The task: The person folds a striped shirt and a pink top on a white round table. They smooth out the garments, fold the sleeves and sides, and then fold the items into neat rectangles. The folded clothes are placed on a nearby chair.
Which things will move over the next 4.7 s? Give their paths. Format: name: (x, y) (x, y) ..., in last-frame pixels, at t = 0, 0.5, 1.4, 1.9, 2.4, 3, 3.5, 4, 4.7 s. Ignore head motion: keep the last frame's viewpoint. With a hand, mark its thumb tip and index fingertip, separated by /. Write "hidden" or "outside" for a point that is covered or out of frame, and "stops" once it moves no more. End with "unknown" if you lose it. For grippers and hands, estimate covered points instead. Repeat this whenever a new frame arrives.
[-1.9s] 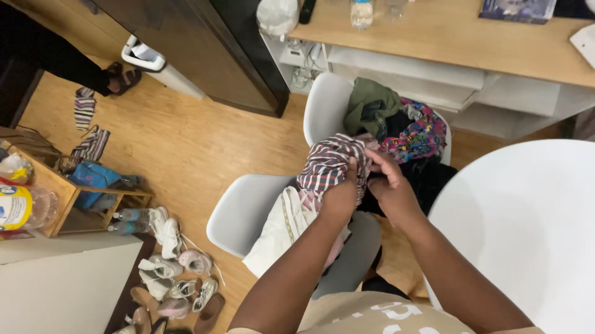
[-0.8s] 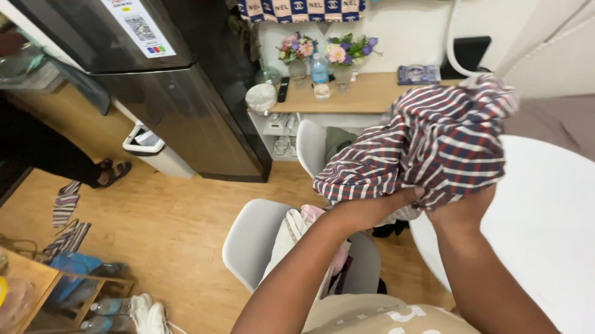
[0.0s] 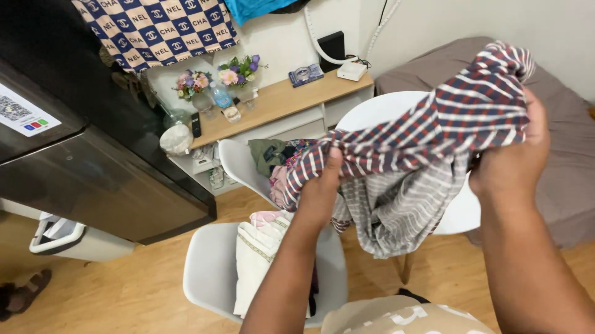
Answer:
striped button-up shirt: (414, 153) (466, 143) (501, 172) (476, 181) (489, 176) (477, 169) (470, 180) (474, 194) (481, 119)
left hand: (334, 152)/(339, 177) (374, 111)/(393, 102) (524, 125)/(510, 136) (411, 187)/(394, 178) (457, 197)/(433, 174) (363, 152)/(359, 146) (401, 175)/(397, 177) (400, 188)/(419, 192) (346, 87)/(349, 82)
right hand: (500, 104)/(509, 82) (575, 129)/(579, 84) (497, 163)/(485, 141) (537, 141)/(522, 131) (554, 152)/(532, 138) (590, 140)/(588, 127) (547, 153)/(535, 159) (542, 159)/(527, 157) outside

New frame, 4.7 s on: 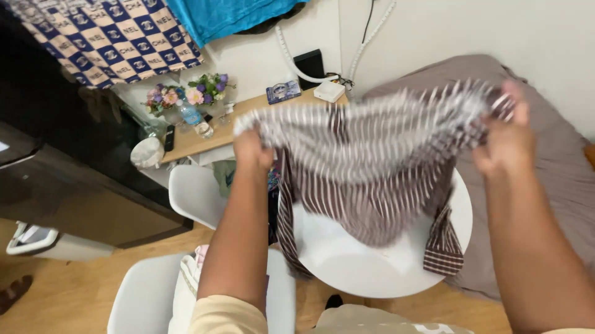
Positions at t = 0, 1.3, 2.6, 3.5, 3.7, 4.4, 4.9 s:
striped button-up shirt: (372, 162) (364, 207) (367, 211) (360, 207) (358, 207) (361, 209) (364, 210)
left hand: (257, 124)/(260, 119) (373, 280)/(362, 249) (355, 271)/(345, 261) (387, 291)/(382, 297) (373, 266)/(362, 266) (371, 274)/(365, 271) (348, 275)/(334, 267)
right hand: (487, 114)/(505, 83) (428, 264)/(431, 251) (389, 268)/(378, 261) (406, 257)/(391, 258) (417, 257)/(402, 259) (425, 241)/(411, 235) (433, 241)/(430, 239)

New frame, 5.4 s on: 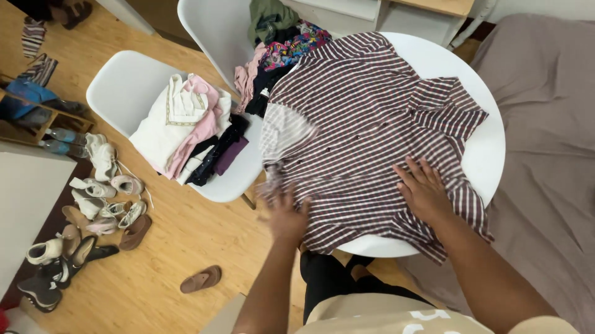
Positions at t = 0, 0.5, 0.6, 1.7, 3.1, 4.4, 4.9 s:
striped button-up shirt: (367, 144) (370, 149) (367, 148) (372, 142) (366, 143) (366, 125) (375, 135)
left hand: (310, 198)/(292, 179) (333, 196)/(319, 172) (331, 193)/(322, 172) (300, 158)/(284, 141) (238, 154)/(235, 158) (234, 127)/(235, 123) (254, 125)/(248, 127)
right hand: (399, 186)/(396, 168) (415, 191)/(416, 174) (415, 191)/(418, 173) (401, 141)/(423, 126) (402, 154)/(408, 133) (355, 146)/(356, 146) (343, 124)/(349, 110)

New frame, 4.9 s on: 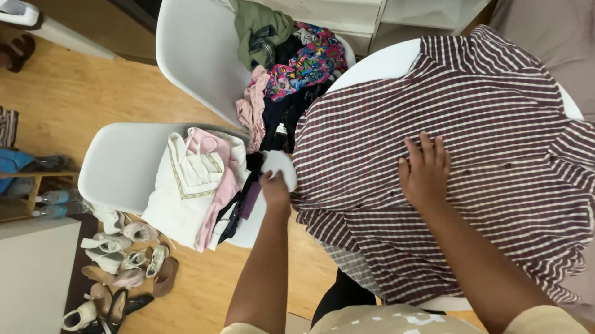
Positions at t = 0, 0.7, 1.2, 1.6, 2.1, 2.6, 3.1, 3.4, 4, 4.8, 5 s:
striped button-up shirt: (446, 167) (459, 171) (442, 175) (434, 183) (426, 184) (428, 188) (413, 188) (410, 190) (414, 211) (395, 196) (407, 192)
left hand: (280, 171)/(271, 171) (298, 143)/(297, 148) (312, 212)/(302, 205) (340, 245)/(336, 238) (354, 243)/(360, 239) (340, 258)/(347, 257) (320, 274)/(321, 275) (300, 268)/(308, 261) (307, 257)/(334, 259) (257, 231)/(252, 226) (306, 239)/(293, 228)
right hand: (404, 161)/(409, 142) (402, 155)/(406, 132) (398, 152)/(404, 128) (400, 236)/(398, 213) (419, 283)/(407, 247) (422, 279)/(407, 240) (408, 269)/(406, 242) (392, 279)/(383, 252) (355, 323)/(343, 300) (341, 328)/(328, 318) (396, 279)/(389, 266)

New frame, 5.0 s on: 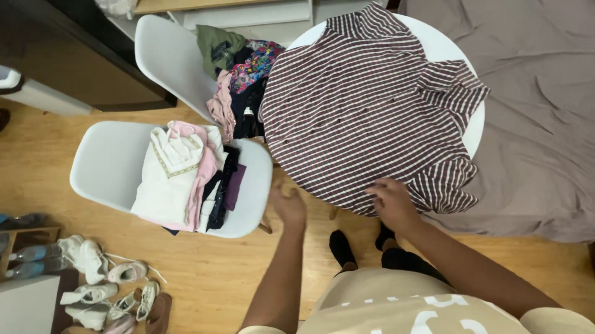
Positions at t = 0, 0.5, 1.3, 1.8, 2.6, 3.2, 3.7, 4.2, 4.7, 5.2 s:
striped button-up shirt: (364, 116) (376, 115) (384, 122) (400, 134) (387, 134) (383, 129) (374, 122) (380, 126) stops
left hand: (294, 188)/(281, 182) (353, 191)/(354, 183) (438, 226)/(432, 215) (464, 231)/(446, 213) (456, 256)/(447, 249) (461, 235)/(455, 231) (405, 225)/(394, 223) (363, 210)/(368, 214) (373, 203)/(384, 211) (367, 220)/(367, 220)
right hand: (378, 201)/(369, 192) (459, 200)/(474, 179) (467, 196)/(461, 190) (472, 214)/(456, 220) (480, 220)/(466, 204) (463, 247)/(442, 227) (463, 203)/(453, 198) (457, 159)/(453, 157) (447, 156)/(452, 158) (483, 153)/(487, 153)

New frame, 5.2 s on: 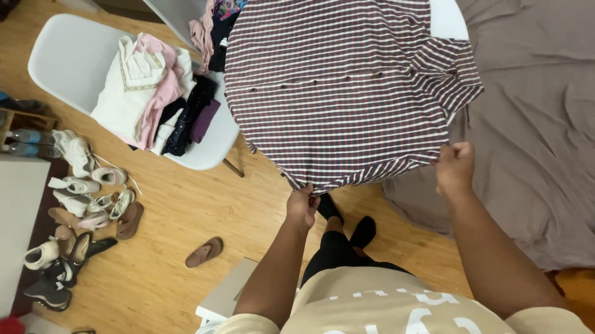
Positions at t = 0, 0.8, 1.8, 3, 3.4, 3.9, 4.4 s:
striped button-up shirt: (344, 88) (342, 95) (338, 115) (337, 106) (327, 94) (320, 85) (319, 77)
left hand: (311, 185)/(312, 185) (316, 191)/(318, 194) (250, 189)/(256, 183) (199, 169)/(202, 163) (189, 149)/(194, 143) (195, 138)/(194, 132) (199, 139)/(198, 130)
right hand: (444, 146)/(448, 146) (385, 188)/(393, 179) (428, 190)/(428, 175) (446, 159)/(454, 149) (446, 135)/(449, 128) (449, 108)/(449, 97) (440, 80)/(440, 70)

